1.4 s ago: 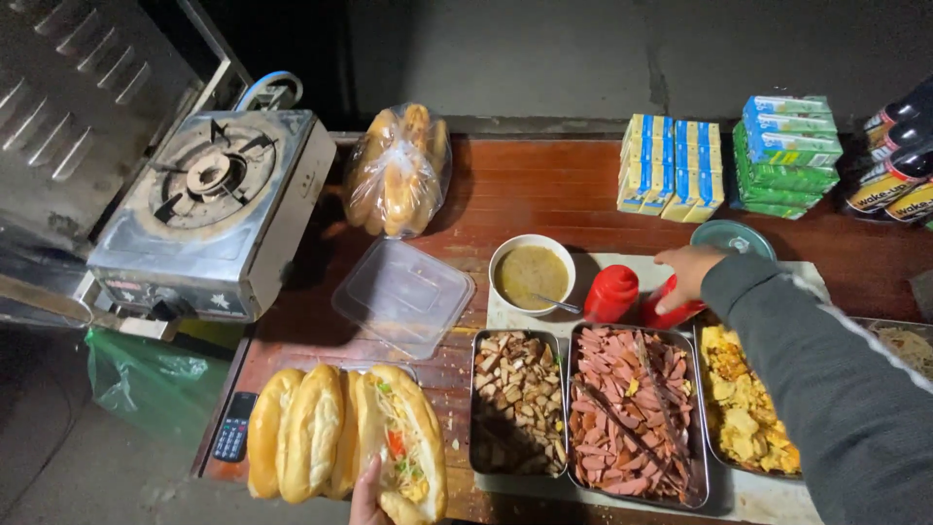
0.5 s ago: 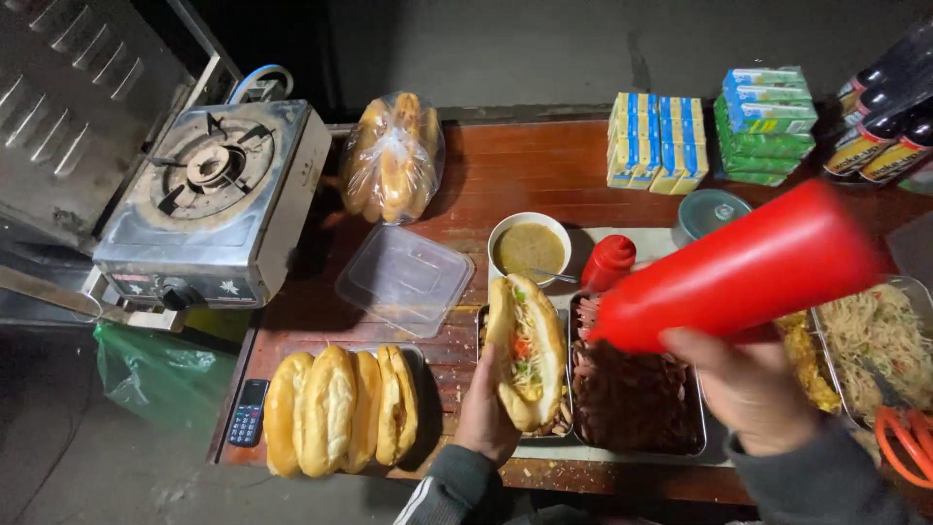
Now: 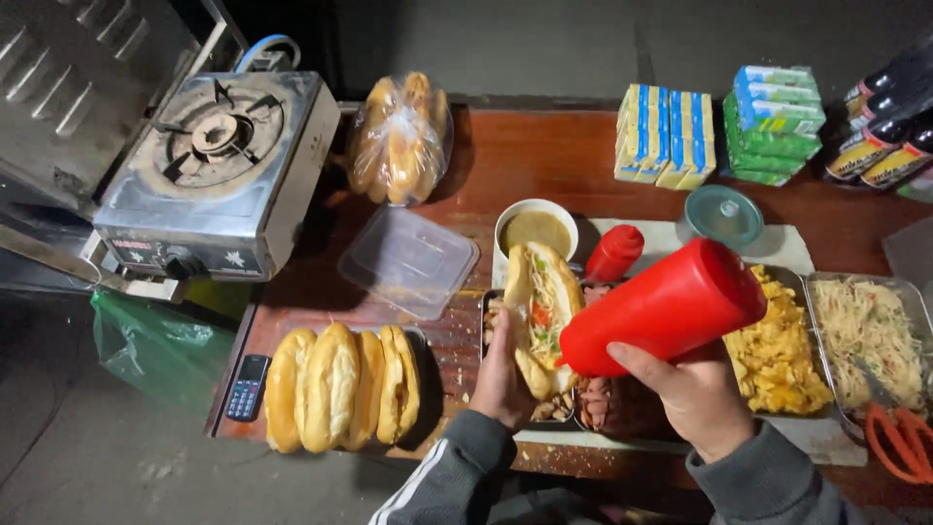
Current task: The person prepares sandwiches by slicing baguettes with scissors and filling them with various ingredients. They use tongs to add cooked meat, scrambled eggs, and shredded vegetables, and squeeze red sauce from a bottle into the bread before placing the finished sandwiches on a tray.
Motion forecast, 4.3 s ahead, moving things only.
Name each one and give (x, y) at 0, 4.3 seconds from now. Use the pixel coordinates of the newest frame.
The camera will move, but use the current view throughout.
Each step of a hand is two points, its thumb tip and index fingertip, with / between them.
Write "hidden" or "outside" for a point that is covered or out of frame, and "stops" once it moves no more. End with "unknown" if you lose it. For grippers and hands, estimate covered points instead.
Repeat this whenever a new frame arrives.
red squeeze bottle: (663, 311) outside
right hand: (615, 344)/(629, 288) outside

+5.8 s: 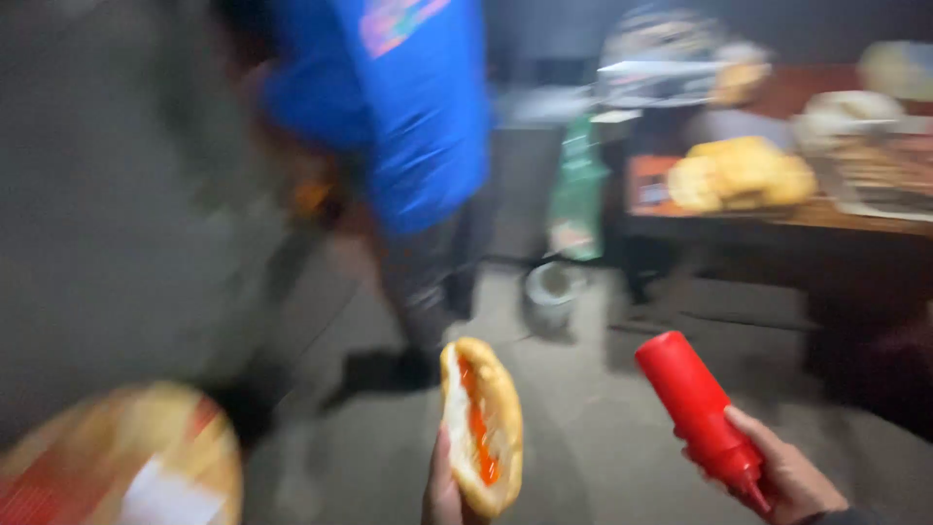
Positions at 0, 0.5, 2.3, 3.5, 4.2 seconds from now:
red squeeze bottle: (700, 413) outside outside stops
baguette sandwich with red sauce and meat: (467, 448) (706, 327) (793, 198) (871, 160) (884, 148)
metal tongs: hidden hidden (920, 174) outside (932, 145)
right hand: (730, 415)/(688, 425) outside (926, 197)/outside outside outside

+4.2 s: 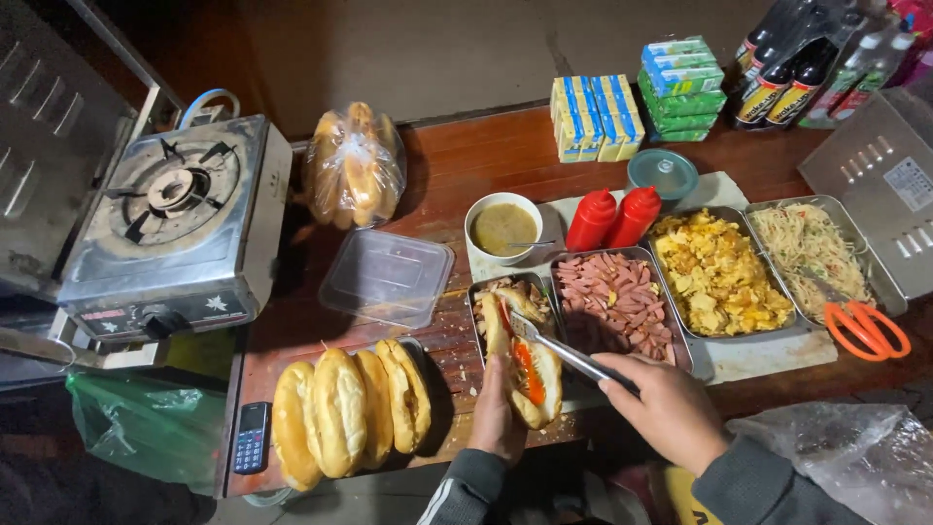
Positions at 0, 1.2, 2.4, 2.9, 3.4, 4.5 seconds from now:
baguette sandwich with red sauce and meat: (520, 354) (518, 363) (503, 363) (491, 372) (488, 378) (481, 376)
metal tongs: (571, 354) (597, 362) (697, 327) (693, 331) (674, 338) (692, 328)
left hand: (491, 352)/(507, 335) (488, 358)/(508, 330) (474, 361)/(494, 349) (464, 369)/(481, 354) (459, 371)/(483, 360) (477, 375)/(470, 334)
right hand: (607, 381)/(596, 353) (653, 387)/(629, 368) (742, 357)/(732, 337) (719, 354)/(718, 340) (695, 351)/(690, 357) (727, 362)/(717, 342)

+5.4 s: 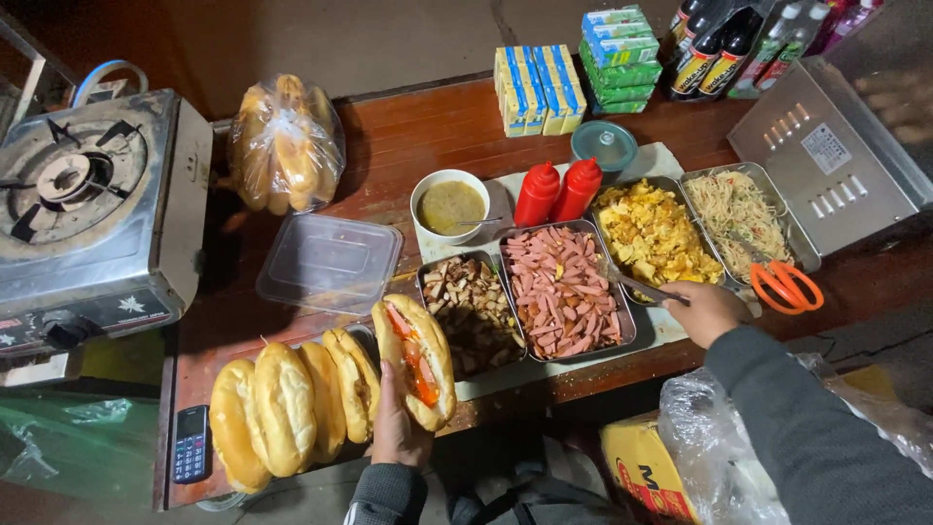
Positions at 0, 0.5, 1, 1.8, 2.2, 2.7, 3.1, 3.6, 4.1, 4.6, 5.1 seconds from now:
baguette sandwich with red sauce and meat: (414, 360) (410, 338) (386, 388) (405, 383) (400, 388) (396, 396) (415, 381) (385, 393) (395, 388) (400, 377) (391, 389)
metal tongs: (644, 289) (514, 385) (551, 336) (464, 343) (494, 324) (559, 342) (468, 379) (539, 318) (541, 319) (469, 400) (529, 334)
left hand: (381, 361)/(404, 349) (376, 350)/(405, 320) (356, 401)/(379, 375) (361, 382)/(403, 366) (364, 401)/(386, 367) (360, 403)/(388, 377) (378, 386)/(410, 352) (350, 403)/(380, 378) (362, 395)/(394, 370) (366, 385)/(400, 359) (366, 398)/(386, 373)
right hand: (667, 302)/(664, 292) (565, 408)/(547, 380) (585, 352)/(573, 323) (520, 360)/(505, 335) (544, 343)/(529, 315) (597, 345)/(584, 327) (522, 391)/(505, 365) (575, 331)/(569, 302) (587, 330)/(573, 318) (536, 399)/(512, 385) (582, 349)/(564, 328)

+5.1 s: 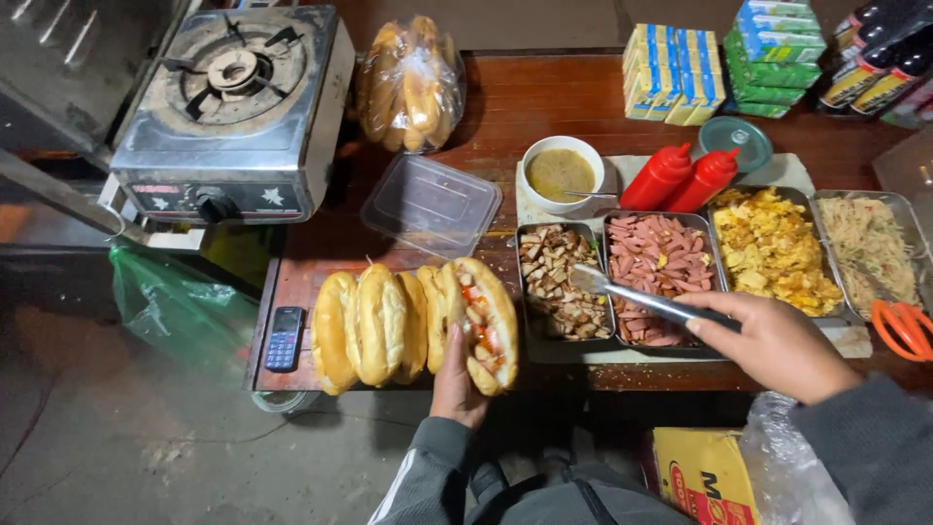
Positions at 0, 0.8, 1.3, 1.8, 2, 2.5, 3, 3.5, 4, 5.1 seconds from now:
baguette sandwich with red sauce and meat: (481, 325) (480, 334) (480, 337) (500, 322) (501, 321) (501, 323) (500, 326) (490, 309) (428, 301) hidden
metal tongs: (644, 299) (616, 307) (605, 291) (569, 313) (575, 301) (572, 310) (625, 291) (618, 299) stops
large clear plastic bag: (795, 455) (795, 455) (795, 455) (795, 455) (795, 455) (795, 455) hidden hidden hidden (841, 517)
left hand: (461, 327)/(475, 311) (456, 334)/(468, 321) (454, 334)/(469, 322) (472, 322)/(491, 307) (474, 323)/(493, 306) (476, 320)/(492, 297) (457, 325)/(495, 307) (531, 336)/(490, 300) (434, 317)/(400, 283) (537, 320)/(555, 275)
right hand: (694, 327)/(674, 305) (643, 327)/(634, 300) (634, 308)/(625, 293) (607, 338)/(593, 309) (621, 335)/(602, 307) (618, 337)/(600, 306) (625, 315)/(649, 269) (536, 326)/(516, 315) (643, 356)/(620, 346) (747, 518)/(735, 500)

